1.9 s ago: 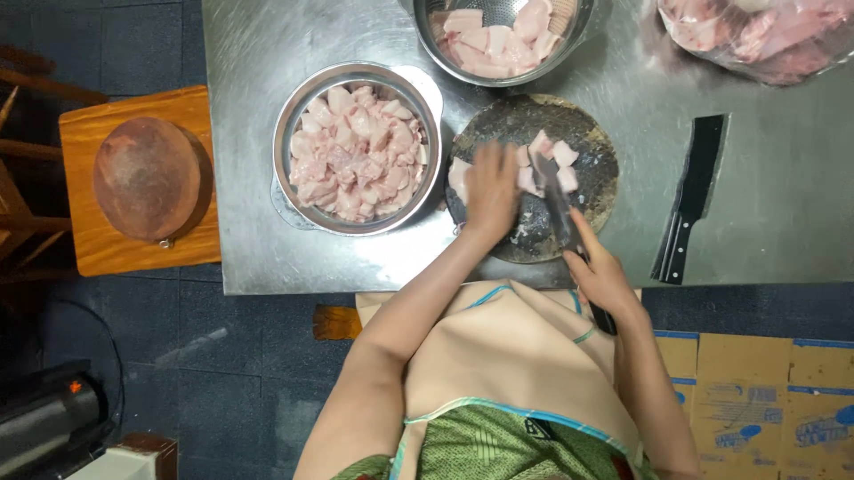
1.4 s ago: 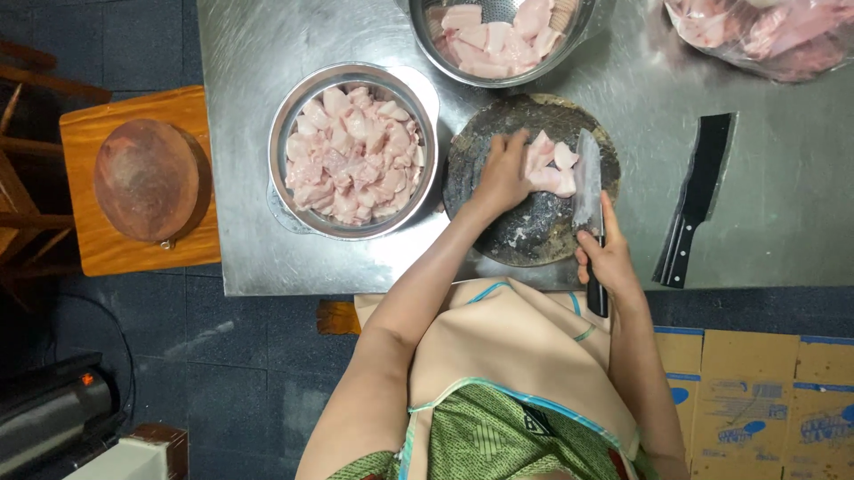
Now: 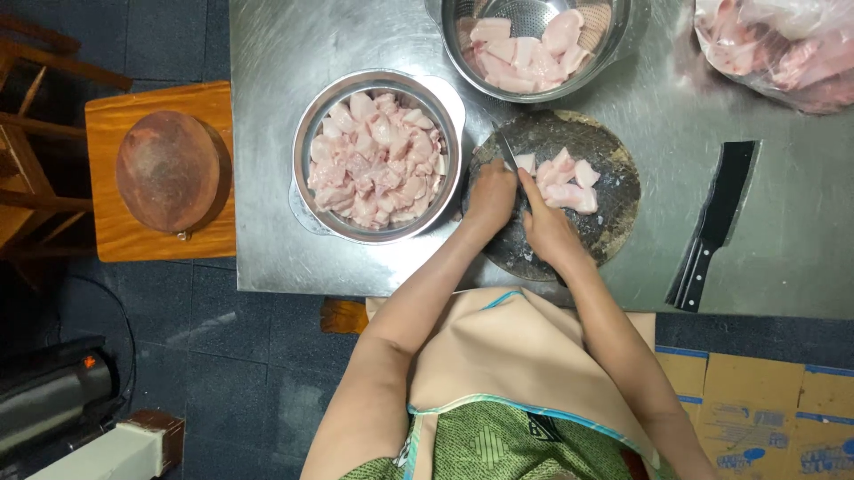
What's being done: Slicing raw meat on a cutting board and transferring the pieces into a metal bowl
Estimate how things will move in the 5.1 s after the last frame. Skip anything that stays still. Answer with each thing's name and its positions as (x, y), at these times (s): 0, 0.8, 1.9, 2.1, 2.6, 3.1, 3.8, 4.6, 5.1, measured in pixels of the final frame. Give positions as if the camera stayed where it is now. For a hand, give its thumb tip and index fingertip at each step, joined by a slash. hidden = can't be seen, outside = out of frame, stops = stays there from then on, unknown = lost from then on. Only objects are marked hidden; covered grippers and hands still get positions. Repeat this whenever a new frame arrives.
black-handled steel kitchen knife: (528, 199) (621, 256) (538, 246) (500, 224) (588, 215) (590, 209) (589, 240) (557, 202) (566, 197)
bunch of pale pink meat chunks: (559, 180) (577, 176) (502, 170) (381, 153) hidden hidden hidden hidden hidden
flat piece of pink meat: (562, 31) (562, 31) (562, 31) (562, 31) (562, 31) (557, 16) (540, 185) (545, 163) (547, 170)
left hand: (512, 176)/(503, 176) (595, 203)/(585, 143) (521, 166)/(502, 138) (403, 145)/(390, 134) (535, 24)/(528, 2) (567, 25)/outside (518, 192)/(511, 175) (541, 172)/(542, 167) (536, 179)/(536, 180)
right hand: (525, 215)/(519, 172) (612, 262)/(637, 224) (527, 262)/(542, 208) (501, 247)/(503, 199) (577, 241)/(593, 205) (576, 240)/(594, 205) (583, 258)/(599, 217) (562, 222)/(564, 176) (564, 214)/(567, 168)

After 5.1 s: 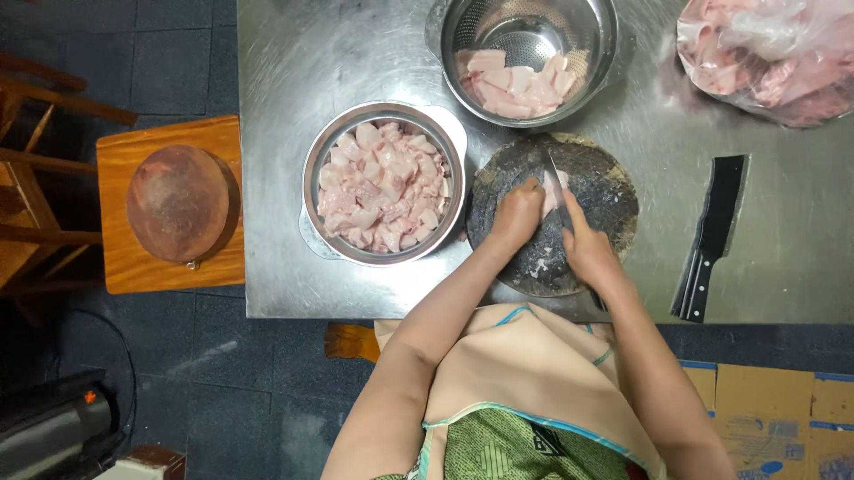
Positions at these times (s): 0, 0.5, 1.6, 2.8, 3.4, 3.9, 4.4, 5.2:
black-handled steel kitchen knife: (567, 217) (573, 250) (563, 238) (554, 258) (634, 286) (599, 241) (590, 229) (597, 233)
flat piece of pink meat: (547, 192) (542, 231) (545, 210) (546, 213) (568, 211) (404, 150) hidden hidden
bunch of long pink meat strips: (508, 91) (508, 91) (508, 91) (508, 91) (508, 91) (508, 91) (517, 91) (546, 95)
left hand: (536, 201)/(537, 202) (529, 200)/(532, 196) (535, 205)/(532, 194) (522, 200)/(513, 198) (573, 224)/(575, 210) (426, 162)/(424, 144) (516, 97)/(535, 70) (553, 116)/(551, 58)
right hand: (566, 234)/(566, 190) (574, 275)/(577, 233) (567, 257)/(566, 214) (563, 283)/(559, 245) (630, 304)/(645, 260) (592, 262)/(602, 222) (581, 254)/(595, 219) (591, 248)/(611, 212)

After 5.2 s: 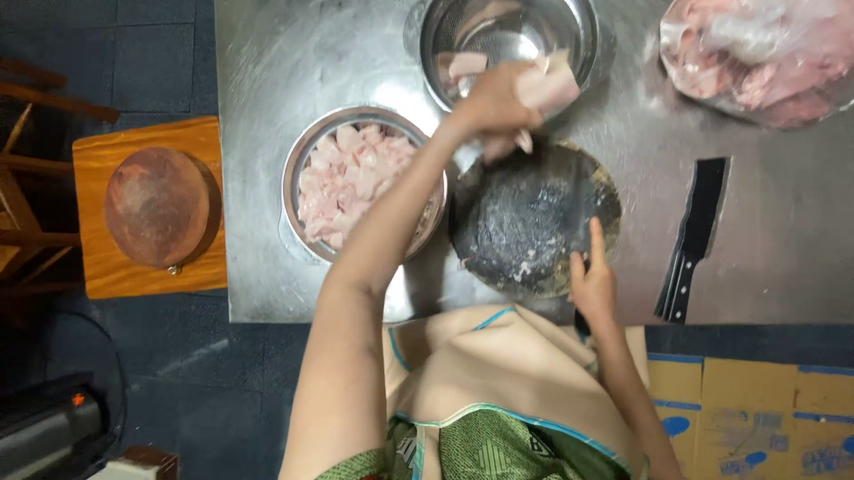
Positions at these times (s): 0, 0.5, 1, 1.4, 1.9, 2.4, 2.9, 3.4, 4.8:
black-handled steel kitchen knife: (583, 240) (599, 270) (587, 277) (588, 277) (568, 255) (556, 236) (568, 270) (555, 256) (520, 247)
bunch of long pink meat strips: (531, 103) (520, 216) (523, 221) (537, 211) (541, 207) (540, 209) (537, 211) (542, 209) (533, 208)
left hand: (537, 124)/(535, 65) (527, 194)/(528, 172) (514, 209)/(532, 193) (548, 221)/(535, 190) (538, 203)/(529, 198) (535, 210)/(528, 198) (526, 227)/(514, 197) (527, 218)/(523, 208) (500, 229)/(499, 225)
right hand: (577, 255)/(596, 219) (595, 286)/(617, 251) (586, 297)/(600, 260) (587, 303)/(600, 263) (570, 281)/(570, 236) (554, 256)/(557, 213) (567, 300)/(570, 251) (556, 276)/(557, 231) (527, 269)/(521, 228)

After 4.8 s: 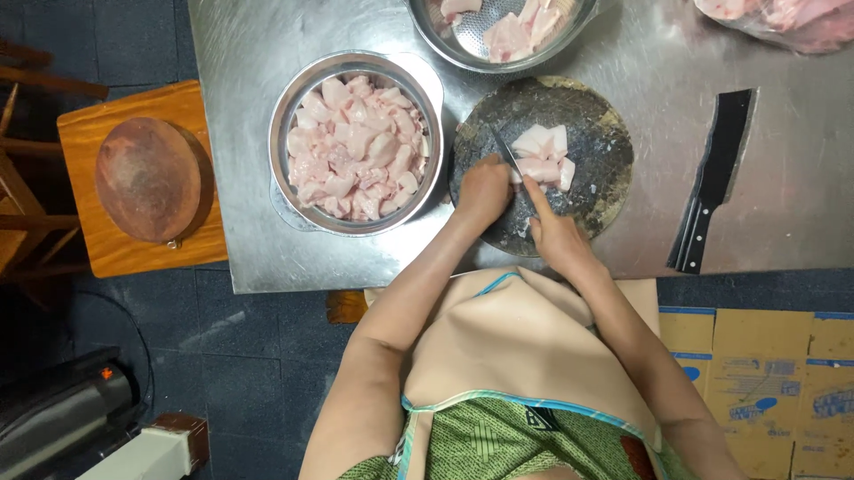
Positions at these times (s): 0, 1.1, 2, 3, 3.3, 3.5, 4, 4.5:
black-handled steel kitchen knife: (526, 199) (582, 208) (512, 195) (597, 204) (586, 200) (583, 195) (572, 192) (573, 193)
bunch of long pink meat strips: (539, 157) (551, 150) (353, 156) hidden hidden hidden hidden hidden
small pale meat chunk: hidden hidden (564, 135) (547, 185) (388, 118) hidden hidden hidden
handful of short pink meat pieces: (459, 7) (459, 7) (459, 7) (459, 7) (459, 7) (459, 7) (450, 8) (498, 34)
left hand: (504, 182)/(503, 177) (567, 178)/(540, 118) (370, 177)/(337, 139) (552, 201)/(553, 194) (413, 135)/(411, 115) (439, 12)/outside (462, 7)/(458, 10) (515, 49)/(496, 22)
right hand: (534, 221)/(526, 179) (569, 215)/(580, 166) (517, 222)/(508, 168) (585, 219)/(611, 174) (574, 218)/(596, 172) (572, 216)/(593, 173) (565, 216)/(579, 177) (567, 218)/(581, 179)

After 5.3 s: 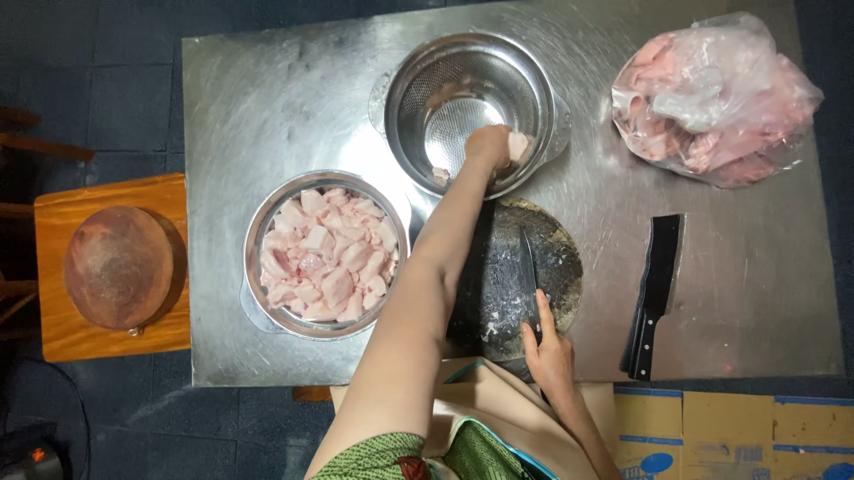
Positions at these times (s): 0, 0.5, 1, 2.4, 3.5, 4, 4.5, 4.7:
black-handled steel kitchen knife: (535, 301) (545, 310) (576, 330) (495, 296) (479, 293) (511, 334) (567, 337) (561, 328)
handful of short pink meat pieces: (512, 144) (491, 111) (503, 281) (486, 268) (483, 264) (489, 267) (492, 275) (500, 257)
left hand: (506, 150)/(511, 140) (510, 128)/(510, 108) (510, 301)/(516, 257) (477, 277)/(475, 271) (467, 287)/(468, 289) (464, 278)/(462, 253) (512, 282)/(508, 273) (511, 262)/(510, 252)
right hand: (527, 326)/(540, 291) (532, 327)/(551, 290) (564, 346)/(589, 314) (500, 315)/(493, 274) (494, 324)/(480, 282) (518, 370)/(509, 318) (558, 348)/(576, 310) (552, 340)/(570, 302)

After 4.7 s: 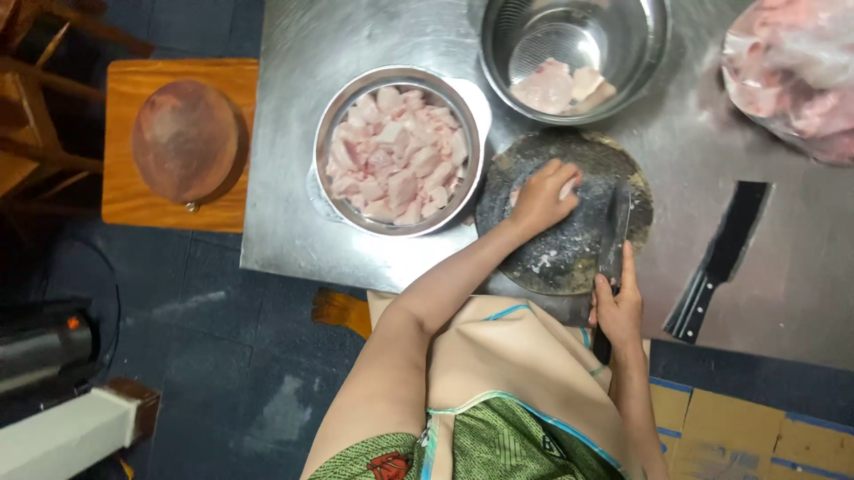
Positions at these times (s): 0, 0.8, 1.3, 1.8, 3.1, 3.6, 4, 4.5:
black-handled steel kitchen knife: (612, 267) (607, 258) (606, 251) (605, 253) (601, 255) (607, 265) (579, 258) (578, 217)
small bunch of fatty meat scraps: (591, 88) (592, 87) (571, 77) (438, 83) hidden hidden hidden hidden
broad thin slab of pink meat: (543, 87) (543, 87) (543, 87) (543, 87) (550, 78) (571, 205) (578, 203) (569, 185)
left hand: (574, 195)/(576, 183) (573, 78)/(584, 70) (572, 72)/(582, 63) (452, 83)/(466, 82) (539, 63)/(529, 69) (558, 214)/(562, 171) (550, 203)/(558, 204) (557, 200)/(560, 207)
right hand: (600, 278)/(628, 242) (598, 271)/(628, 237) (595, 267)/(619, 233) (596, 266)/(627, 232) (590, 267)/(621, 232) (598, 282)/(621, 245) (572, 298)/(586, 259) (574, 237)/(586, 195)

